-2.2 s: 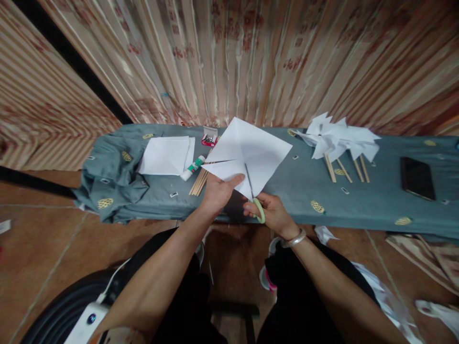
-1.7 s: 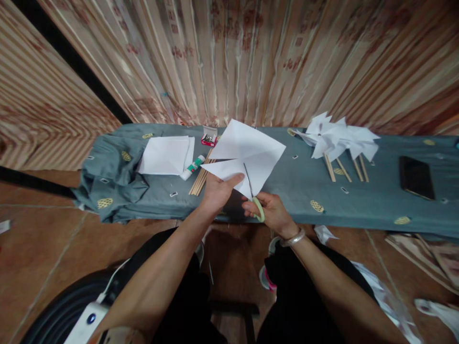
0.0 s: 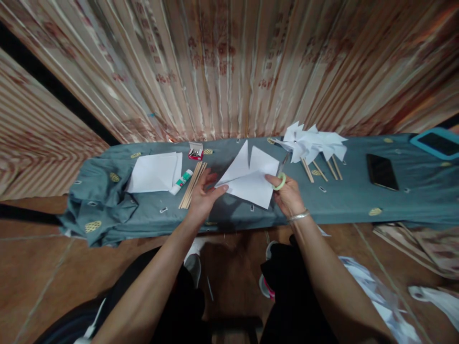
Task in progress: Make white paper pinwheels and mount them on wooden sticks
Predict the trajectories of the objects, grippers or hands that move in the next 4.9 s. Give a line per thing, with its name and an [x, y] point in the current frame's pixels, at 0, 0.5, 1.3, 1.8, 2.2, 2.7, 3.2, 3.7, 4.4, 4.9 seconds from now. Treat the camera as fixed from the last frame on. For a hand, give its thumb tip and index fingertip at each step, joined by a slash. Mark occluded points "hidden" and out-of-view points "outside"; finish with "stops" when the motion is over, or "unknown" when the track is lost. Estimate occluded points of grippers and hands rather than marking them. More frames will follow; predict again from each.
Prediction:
white paper square with diagonal slits: [248, 175] [234, 177] [219, 164] [220, 165] [219, 165] [219, 163] [218, 163] [217, 162] [220, 166] [224, 166]
green-handled scissors: [280, 175] [265, 179] [244, 208] [244, 208] [243, 208] [243, 208] [241, 210] [240, 208] stops
left hand: [228, 187]/[218, 174] [227, 177]/[223, 173] [210, 168]/[207, 161] [211, 169]/[208, 161] [210, 170]/[209, 162] [209, 169]/[208, 161] [208, 165]/[203, 155] [207, 164]/[202, 154] [211, 168]/[208, 158] [214, 169]/[211, 159]
right hand: [263, 176]/[266, 175] [252, 181]/[254, 186] [240, 221]/[236, 218] [239, 221]/[235, 218] [238, 221]/[235, 218] [237, 223]/[235, 218] [231, 226]/[231, 215] [230, 226]/[230, 213] [231, 220]/[232, 212] [232, 220]/[232, 210]

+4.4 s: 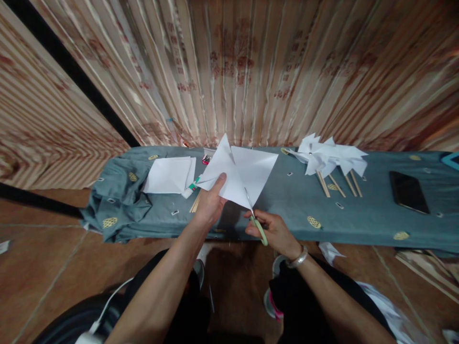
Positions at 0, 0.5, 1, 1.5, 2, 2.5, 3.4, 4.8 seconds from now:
white paper square with diagonal slits: [235, 173] [239, 174] [242, 177] [241, 176] [243, 177] [242, 177] [244, 179] [250, 201]
green-handled scissors: [255, 217] [256, 216] [257, 216] [258, 215] [258, 215] [258, 216] [259, 215] [293, 197]
left hand: [227, 175]/[223, 165] [229, 176]/[226, 166] [230, 179]/[227, 167] [231, 179]/[227, 167] [233, 180]/[228, 168] [231, 180]/[228, 168] [235, 182]/[231, 172] [241, 195]/[237, 188]
right hand: [243, 230]/[244, 221] [244, 229]/[244, 219] [245, 228]/[244, 220] [245, 226]/[246, 222] [245, 226]/[249, 223] [245, 226]/[247, 223] [246, 225]/[252, 227] [276, 207]/[279, 196]

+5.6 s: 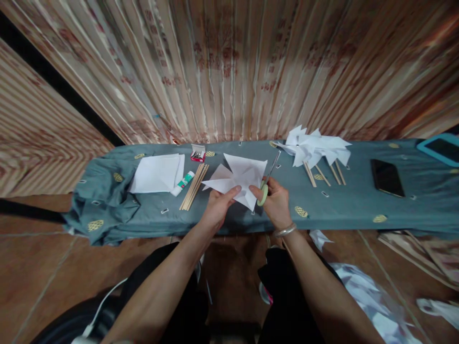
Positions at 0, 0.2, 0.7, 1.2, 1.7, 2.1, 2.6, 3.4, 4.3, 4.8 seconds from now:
white paper square with diagonal slits: [239, 181] [226, 171] [210, 161] [215, 165] [216, 165] [214, 165] [214, 165] [216, 165] [220, 167] [223, 169]
green-handled scissors: [267, 183] [257, 185] [240, 212] [239, 212] [239, 211] [238, 211] [237, 210] [239, 209] stops
left hand: [243, 187]/[237, 181] [231, 181]/[221, 171] [218, 176]/[204, 161] [224, 180]/[210, 165] [224, 181]/[210, 165] [225, 180]/[208, 164] [222, 180]/[208, 164] [222, 182]/[213, 175] [225, 185]/[216, 172] [227, 187]/[217, 172]
right hand: [248, 187]/[254, 183] [241, 192]/[245, 186] [229, 222]/[229, 219] [229, 221]/[230, 220] [229, 222]/[231, 219] [228, 223]/[230, 219] [228, 223]/[230, 219] stops

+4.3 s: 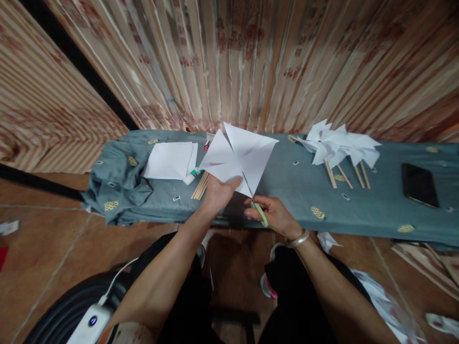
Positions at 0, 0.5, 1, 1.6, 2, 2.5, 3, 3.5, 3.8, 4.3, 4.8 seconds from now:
white paper square with diagonal slits: [237, 158] [240, 159] [240, 160] [242, 162] [241, 162] [241, 162] [238, 163] [241, 162] [253, 171] [247, 178] [244, 179]
green-handled scissors: [255, 202] [256, 201] [257, 201] [257, 200] [257, 200] [257, 200] [257, 203] [294, 191] [297, 182] stops
left hand: [241, 177]/[232, 162] [243, 179]/[233, 162] [244, 181]/[238, 169] [245, 183]/[240, 174] [245, 183]/[240, 173] [245, 183]/[240, 175] [242, 181]/[237, 171] [247, 178]/[239, 173] [257, 186]/[251, 179] [231, 181]/[214, 161] [238, 199]/[243, 187]
right hand: [243, 213]/[244, 209] [243, 212]/[244, 209] [244, 212]/[246, 210] [244, 211]/[247, 212] [244, 210]/[246, 211] [243, 210]/[250, 214] [246, 213]/[247, 212] [287, 198]/[295, 189] [294, 192]/[305, 180] [296, 189]/[306, 179] [299, 186]/[302, 187]

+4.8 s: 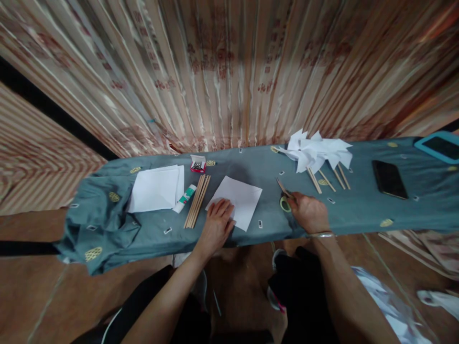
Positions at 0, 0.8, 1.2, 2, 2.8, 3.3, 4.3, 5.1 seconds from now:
green and white glue stick: [187, 195] [187, 195] [187, 195] [187, 196] [193, 192] [240, 216] [254, 195] [247, 192]
white glue stick cap: [178, 206] [178, 206] [178, 206] [179, 207] [183, 203] [224, 226] [183, 207] [183, 207]
left hand: [233, 221]/[236, 207] [234, 223]/[236, 210] [233, 224]/[236, 210] [183, 202]/[181, 190] [185, 205]/[188, 195] [234, 229]/[237, 215] [209, 209]/[215, 199] [239, 225]/[242, 212]
right hand: [289, 198]/[292, 197] [246, 209]/[241, 201] [256, 203]/[254, 197] [258, 205]/[260, 194] [245, 218]/[244, 206] [239, 215]/[240, 209] [258, 190]/[259, 192] [245, 192]/[249, 189]

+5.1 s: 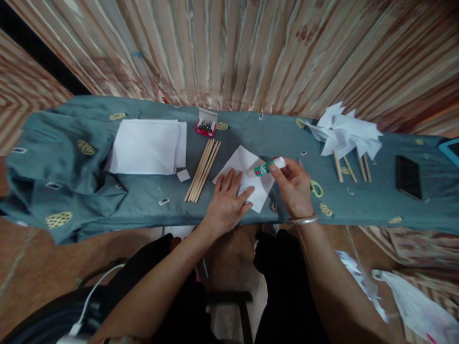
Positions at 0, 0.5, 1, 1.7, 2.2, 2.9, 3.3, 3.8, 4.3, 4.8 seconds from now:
green and white glue stick: [267, 167] [266, 166] [264, 165] [257, 166] [256, 169] [257, 171] [260, 170] [263, 169] stops
right hand: [269, 166]/[272, 163] [259, 167]/[265, 169] [257, 167]/[264, 169] [249, 171]/[256, 170] [247, 174]/[253, 171] [249, 177]/[254, 172] [252, 177]/[257, 174] [254, 176]/[259, 172] [255, 174]/[261, 171] [254, 172]/[259, 169]

